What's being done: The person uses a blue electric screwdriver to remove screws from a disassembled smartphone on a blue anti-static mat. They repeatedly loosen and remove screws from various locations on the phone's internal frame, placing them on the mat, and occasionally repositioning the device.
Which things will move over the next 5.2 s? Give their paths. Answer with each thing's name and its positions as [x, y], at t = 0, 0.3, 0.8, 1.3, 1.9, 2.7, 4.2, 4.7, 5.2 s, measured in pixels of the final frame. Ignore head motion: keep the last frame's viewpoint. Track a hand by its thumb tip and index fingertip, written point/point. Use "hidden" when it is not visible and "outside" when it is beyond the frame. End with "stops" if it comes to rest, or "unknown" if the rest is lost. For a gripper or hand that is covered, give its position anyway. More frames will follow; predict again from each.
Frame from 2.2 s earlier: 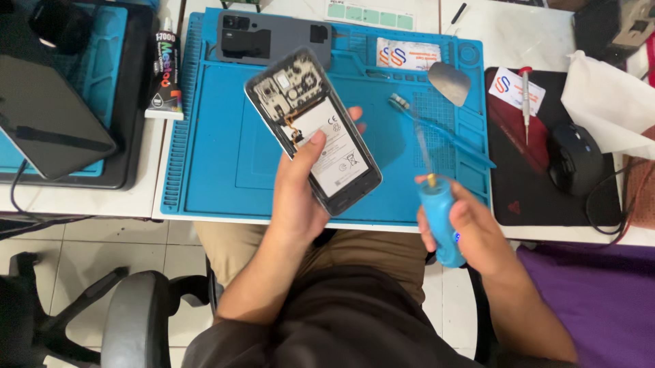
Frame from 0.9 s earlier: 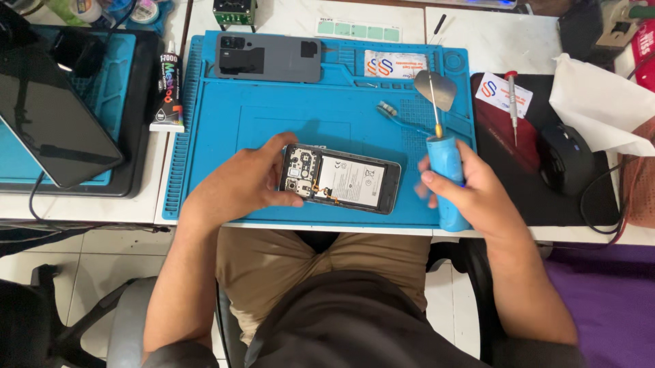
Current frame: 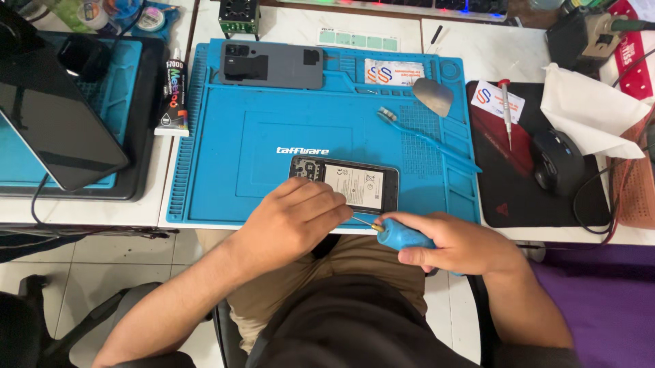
opened smartphone with exposed battery: [345, 184] [345, 184] [345, 184] [345, 184] [345, 184] [345, 184] [270, 130] [270, 139] [266, 149]
blue electric screwdriver: [411, 239] [411, 235] [411, 234] [414, 231] [448, 199] [449, 198] [410, 257] [408, 254] [416, 250]
left hand: [326, 228]/[345, 210] [322, 214]/[339, 199] [323, 207]/[323, 198] [313, 198]/[305, 191] [248, 116]/[233, 124] [295, 226]/[306, 143] [184, 178]/[238, 64] [269, 175]/[226, 68] [311, 171]/[230, 81]
right hand: [400, 259]/[374, 222] [400, 252]/[379, 216] [403, 249]/[383, 213] [405, 249]/[385, 209] [436, 197]/[422, 173] [436, 196]/[420, 177] [433, 235]/[382, 213] [427, 231]/[380, 212] [442, 229]/[392, 208]

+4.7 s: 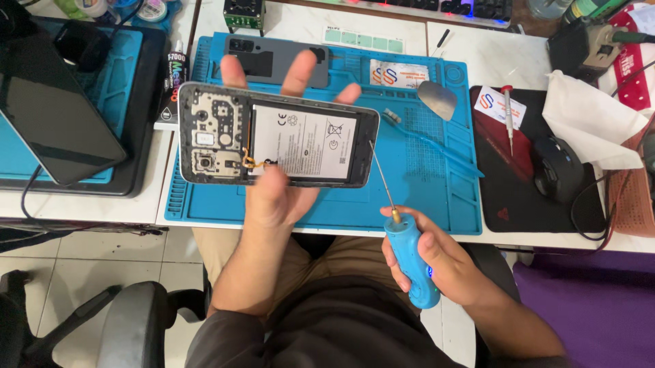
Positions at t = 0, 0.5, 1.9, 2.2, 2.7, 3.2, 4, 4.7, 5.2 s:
opened smartphone with exposed battery: [278, 136] [273, 146] [288, 155] [297, 159] [301, 160] [296, 150] [297, 133] [301, 135] [304, 136]
blue electric screwdriver: [409, 257] [418, 253] [412, 249] [414, 242] [419, 236] [419, 231] [440, 236] [429, 240] [433, 239]
left hand: [280, 173]/[236, 61] [319, 171]/[240, 75] [341, 174]/[278, 117] [350, 176]/[292, 126] [347, 180]/[296, 117] [332, 169]/[291, 88] [193, 132]/[328, 84] [213, 117]/[333, 96] [218, 114]/[336, 98]
right hand: [430, 234]/[382, 213] [445, 233]/[394, 209] [436, 236]/[392, 207] [442, 230]/[398, 197] [444, 225]/[403, 193] [438, 221]/[404, 190] [444, 233]/[419, 203] [436, 235]/[407, 210] [442, 232]/[410, 208]

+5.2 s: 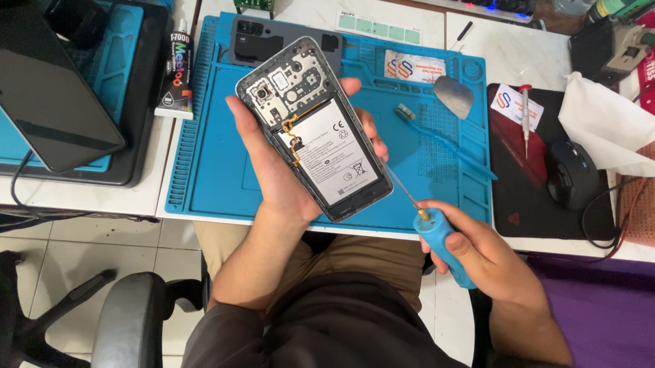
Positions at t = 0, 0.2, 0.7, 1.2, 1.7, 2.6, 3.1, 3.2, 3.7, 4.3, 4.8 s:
opened smartphone with exposed battery: [314, 130] [317, 131] [317, 132] [333, 142] [357, 154] [359, 156] [370, 166] [373, 170] [372, 172] [378, 179] [375, 186]
blue electric screwdriver: [442, 242] [438, 242] [437, 242] [440, 240] [443, 235] [440, 233] [444, 228] [445, 227] [442, 228] [448, 229] [455, 228]
left hand: [223, 103]/[353, 91] [225, 104]/[355, 91] [225, 110]/[354, 92] [247, 114]/[373, 105] [280, 123]/[401, 129] [291, 115]/[403, 129] [309, 120]/[411, 137] [314, 124]/[413, 132] [313, 121]/[413, 130] [325, 127]/[417, 136] [332, 129]/[414, 147]
right hand: [453, 237]/[418, 208] [446, 236]/[416, 208] [447, 237]/[414, 207] [453, 232]/[419, 204] [458, 228]/[425, 198] [456, 225]/[422, 196] [463, 224]/[430, 189] [465, 223]/[432, 188] [461, 225]/[427, 190] [468, 225]/[434, 188] [473, 226]/[441, 187]

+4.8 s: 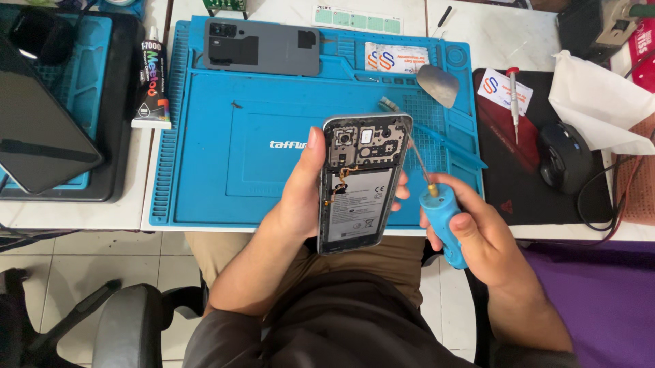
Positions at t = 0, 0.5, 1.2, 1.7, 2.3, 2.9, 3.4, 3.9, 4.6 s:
opened smartphone with exposed battery: [360, 183] [350, 193] [354, 186] [348, 182] [368, 152] [348, 176] stops
blue electric screwdriver: [444, 221] [475, 206] [476, 213] [430, 229] [462, 214] [456, 209] [436, 134] [425, 140] [431, 121]
left hand: [307, 129]/[395, 141] [323, 129]/[392, 162] [309, 126]/[386, 111] [296, 126]/[362, 103] [367, 167]/[333, 125] [309, 213]/[316, 135] [348, 131]/[349, 116] [327, 128]/[327, 117] [240, 106]/[239, 103]
right hand: [460, 218]/[429, 179] [468, 223]/[468, 173] [492, 218]/[454, 180] [449, 223]/[408, 195] [482, 206]/[440, 173] [450, 204]/[429, 177] [423, 150]/[403, 121] [419, 154]/[397, 125] [416, 146]/[418, 98]

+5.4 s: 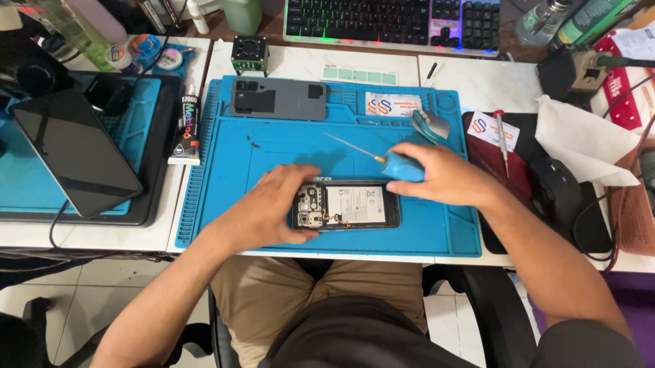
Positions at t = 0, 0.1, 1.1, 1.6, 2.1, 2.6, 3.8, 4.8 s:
opened smartphone with exposed battery: [346, 205] [346, 195] [336, 190] [344, 194] [343, 202] [339, 200] [339, 203] [342, 211]
blue electric screwdriver: [405, 169] [403, 169] [421, 248] [417, 243] [414, 246] [421, 244] [423, 250] [429, 239]
left hand: [313, 237]/[316, 169] [318, 230]/[311, 157] [274, 152]/[333, 121] [287, 159]/[346, 124] [290, 148]/[345, 126] [288, 151]/[344, 129] [292, 156]/[349, 138] [298, 156]/[353, 149]
right hand: [388, 190]/[387, 157] [394, 191]/[386, 163] [434, 237]/[397, 214] [430, 234]/[396, 209] [427, 232]/[391, 212] [433, 232]/[398, 211] [436, 243]/[402, 214] [438, 238]/[407, 207]

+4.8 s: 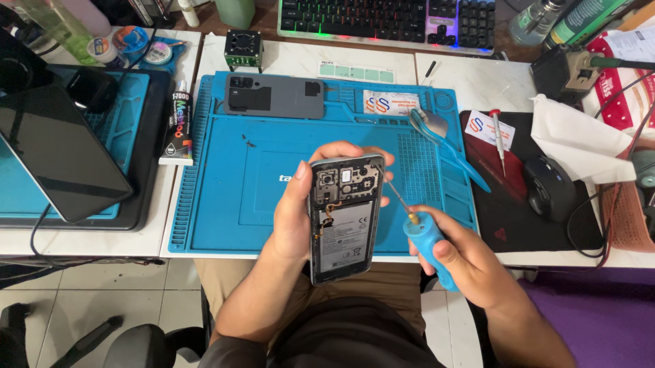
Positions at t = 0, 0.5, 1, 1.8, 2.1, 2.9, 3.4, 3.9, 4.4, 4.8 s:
opened smartphone with exposed battery: [344, 218] [342, 223] [345, 226] [351, 231] [353, 233] [342, 231] [344, 232] [339, 229] [342, 229] [345, 231]
blue electric screwdriver: [431, 245] [454, 227] [461, 230] [474, 223] [481, 215] [484, 211] [478, 212] [493, 211] [481, 221] [471, 220]
left hand: [301, 161]/[357, 153] [315, 160]/[370, 159] [316, 156]/[373, 161] [337, 163]/[386, 175] [341, 162]/[392, 177] [324, 156]/[379, 167] [325, 158]/[380, 169] [318, 152]/[373, 164] [320, 155]/[375, 163] [323, 156]/[377, 165]
right hand: [441, 245]/[408, 211] [449, 241]/[443, 200] [454, 248]/[450, 201] [463, 247]/[465, 194] [466, 244]/[468, 186] [471, 240]/[472, 182] [468, 240]/[468, 181] [479, 235]/[481, 180] [468, 246]/[473, 188] [462, 245]/[462, 187]

